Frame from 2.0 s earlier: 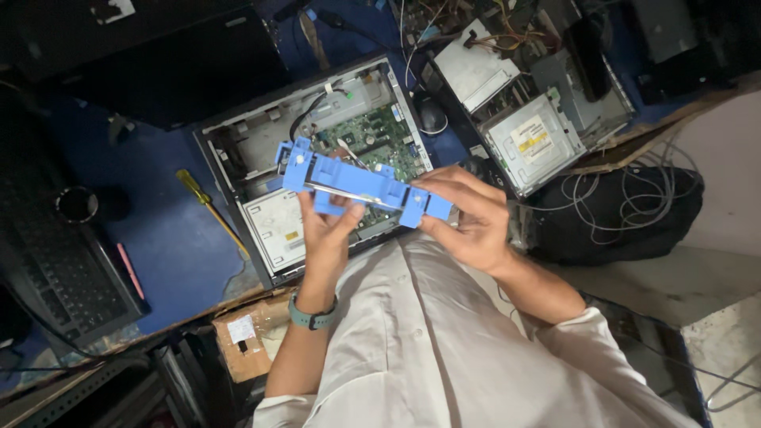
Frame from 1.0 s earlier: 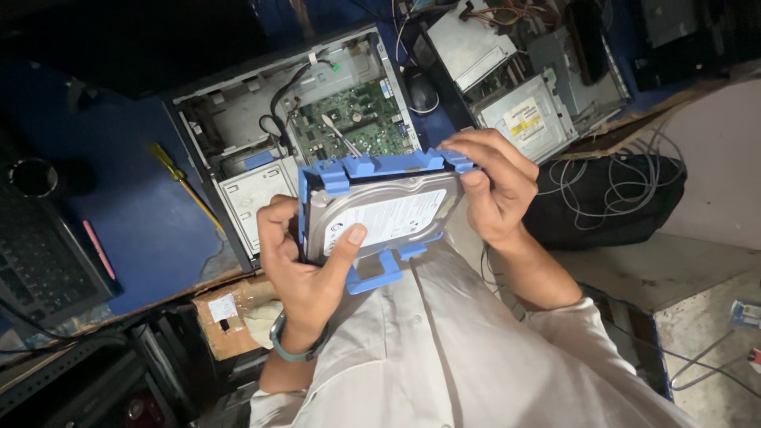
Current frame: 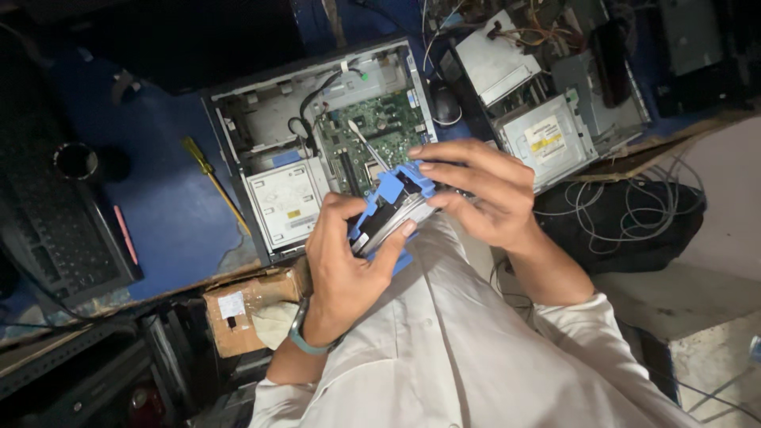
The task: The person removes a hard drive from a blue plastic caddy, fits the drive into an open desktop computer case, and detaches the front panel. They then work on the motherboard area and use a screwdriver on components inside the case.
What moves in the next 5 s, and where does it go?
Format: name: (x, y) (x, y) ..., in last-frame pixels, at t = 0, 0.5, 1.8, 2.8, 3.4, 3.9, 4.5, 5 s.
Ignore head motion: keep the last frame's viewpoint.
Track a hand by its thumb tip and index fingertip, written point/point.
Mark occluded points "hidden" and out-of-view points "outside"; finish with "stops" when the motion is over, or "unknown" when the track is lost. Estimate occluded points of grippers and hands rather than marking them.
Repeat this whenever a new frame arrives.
hard drive in blue plastic caddy: (392, 216) (397, 220) (420, 229) (443, 235) (445, 228) (439, 184) (448, 198) (455, 204)
left hand: (407, 224)/(363, 207) (412, 231)/(367, 214) (426, 208)/(407, 184) (429, 210)/(419, 191) (434, 208)/(424, 181) (410, 179)/(390, 126) (399, 206)/(387, 160) (412, 232)/(401, 170)
right hand: (420, 200)/(425, 165) (430, 213)/(433, 185) (438, 214)/(431, 188) (450, 219)/(444, 184) (446, 214)/(440, 183) (443, 144)/(443, 122) (456, 180)/(467, 142) (471, 196)/(481, 151)

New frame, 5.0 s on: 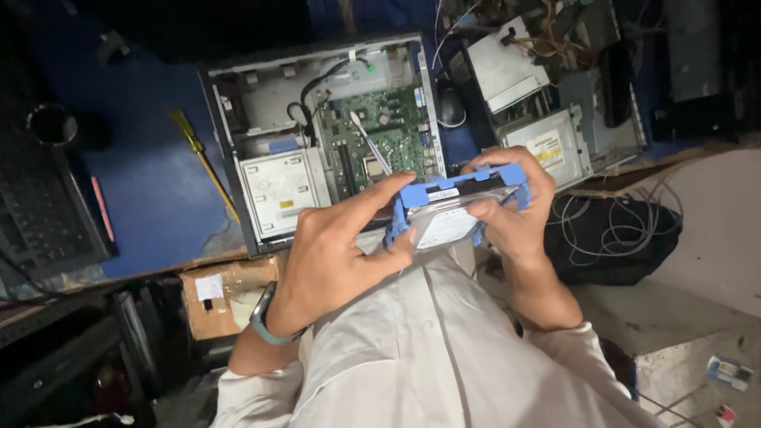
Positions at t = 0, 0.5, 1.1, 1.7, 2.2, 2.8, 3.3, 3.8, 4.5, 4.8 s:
hard drive in blue plastic caddy: (457, 212) (426, 180) (402, 175) (393, 168) (373, 151) (353, 153) (373, 152) (287, 96) stops
left hand: (412, 238)/(408, 174) (404, 174)/(385, 111) (360, 158)/(351, 121) (373, 164)/(367, 137) (376, 175)/(346, 126) (308, 123)/(341, 121) (386, 186)/(348, 137) (306, 173)/(281, 152) (310, 178)/(292, 161) (309, 179)/(292, 162)
right hand: (472, 205)/(485, 160) (455, 128)/(445, 118) (465, 164)/(453, 104) (427, 148)/(405, 151) (392, 176)/(401, 143) (399, 165)/(385, 145) (367, 162)/(375, 152) (322, 119)/(294, 92) (313, 114)/(295, 99) (306, 126)/(287, 110)

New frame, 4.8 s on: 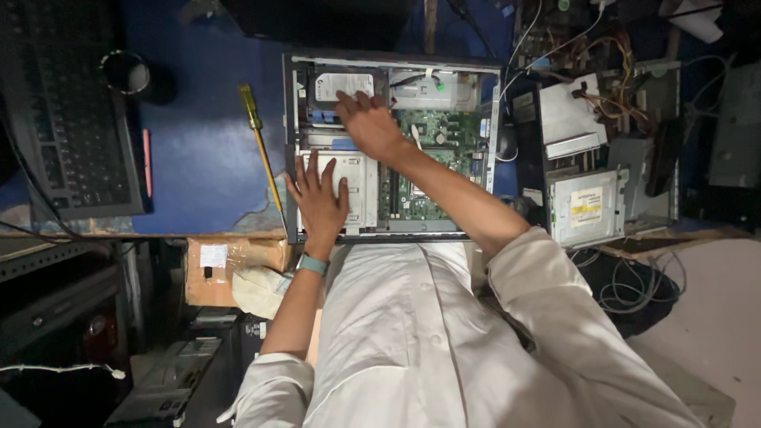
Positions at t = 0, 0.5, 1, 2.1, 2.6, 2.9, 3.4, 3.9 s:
left hand: (344, 176)/(332, 156) (344, 175)/(331, 155) (344, 176)/(333, 155) (343, 174)/(331, 154) (343, 168)/(331, 146) (298, 156)/(269, 134) (291, 153)/(260, 140) (285, 155)/(278, 150)
right hand: (354, 123)/(340, 104) (351, 126)/(338, 109) (349, 120)/(340, 104) (380, 109)/(377, 95) (388, 93)/(381, 82) (385, 206)/(381, 198) (340, 193)/(354, 161) (333, 211)/(347, 162)

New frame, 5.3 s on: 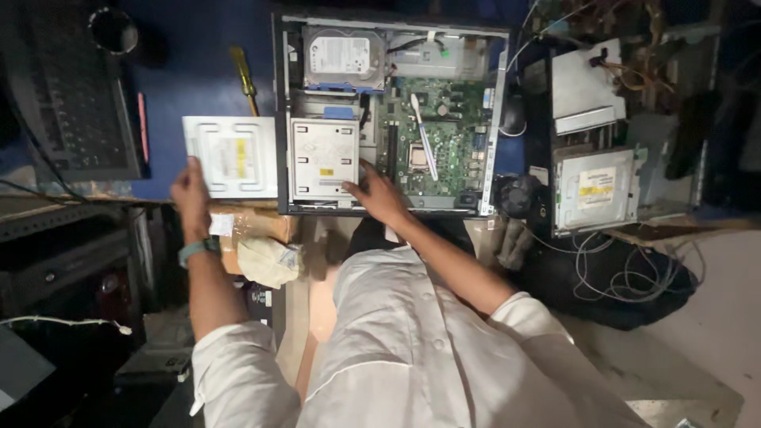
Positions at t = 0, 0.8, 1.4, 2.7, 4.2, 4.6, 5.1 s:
silver optical drive with black faceplate: (232, 157) (410, 158) (420, 148) (443, 101) (431, 164) (419, 176) (407, 180)
black smartphone: (690, 138) (690, 138) (690, 138) (690, 138) (690, 138) (690, 138) (687, 118)
left hand: (191, 137)/(206, 149) (356, 164)/(359, 156) (323, 108)/(369, 108) (361, 55)/outside (415, 170)/(393, 143) (401, 179)/(382, 150) (388, 182)/(368, 156)
right hand: (339, 182)/(356, 152) (466, 123)/(443, 120) (539, 105)/(462, 123) (522, 107)/(471, 83) (481, 183)/(469, 150) (526, 134)/(551, 111) (654, 114)/(684, 108)

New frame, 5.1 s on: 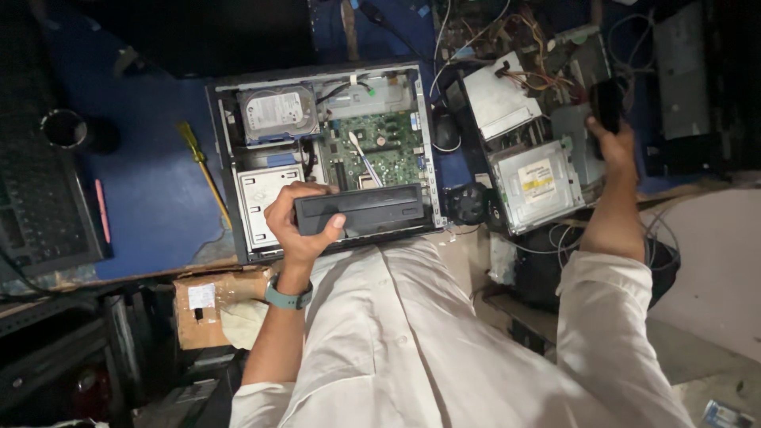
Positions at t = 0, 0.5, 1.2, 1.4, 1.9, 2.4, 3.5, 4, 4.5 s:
silver optical drive with black faceplate: (359, 209) (355, 196) (354, 192) (357, 190) (358, 181) (358, 185) (361, 186) (360, 182) (363, 179)
black smartphone: (608, 106) (602, 101) (612, 118) (606, 116) (606, 123) (614, 120) (611, 121) stops
left hand: (341, 214)/(318, 194) (338, 202)/(315, 184) (337, 197)/(314, 179) (341, 194)/(318, 176) (322, 179)/(316, 164) (319, 183)/(314, 165) (326, 181)/(320, 168) stops
right hand: (581, 109)/(606, 99) (578, 99)/(606, 91) (604, 122)/(619, 120) (592, 120)/(620, 105) (582, 114)/(597, 107) (586, 123)/(641, 110) (585, 117)/(626, 102) (572, 81)/(582, 61) (413, 185)/(403, 150)

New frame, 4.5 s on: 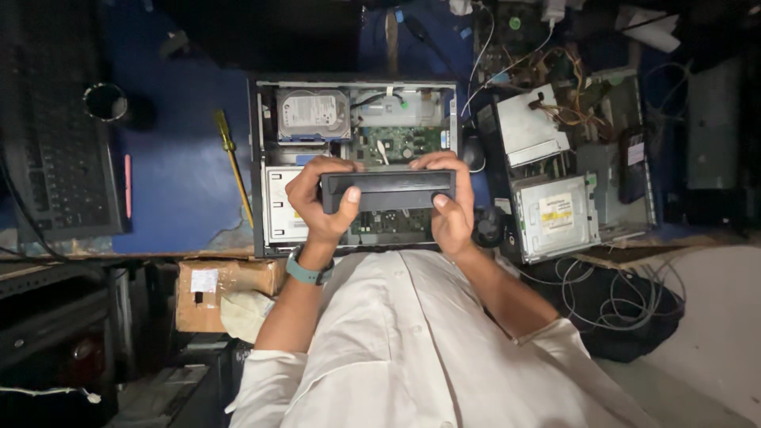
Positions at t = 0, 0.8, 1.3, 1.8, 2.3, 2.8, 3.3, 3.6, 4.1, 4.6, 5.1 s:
silver optical drive with black faceplate: (388, 190) (383, 185) (374, 219) (399, 207) (215, 194) (238, 201) (247, 209) (254, 202) (274, 205) hidden hidden
left hand: (356, 186)/(346, 172) (300, 157)/(328, 139) (325, 222)/(339, 181) (337, 244)/(348, 194) (180, 198)/(180, 190) (214, 186)/(205, 172) (227, 190)/(215, 170) (238, 184)/(229, 166) (281, 190)/(244, 161) (305, 193)/(286, 163) (293, 193)/(275, 166)
right hand: (437, 202)/(430, 167) (421, 224)/(432, 191) (417, 252)/(444, 190) (413, 210)/(390, 210) (366, 215)/(364, 194) (360, 228)/(366, 208) (363, 222)/(373, 213) (362, 223)/(373, 219) (344, 225)/(377, 195) (333, 207)/(372, 183) (342, 209)/(364, 188)

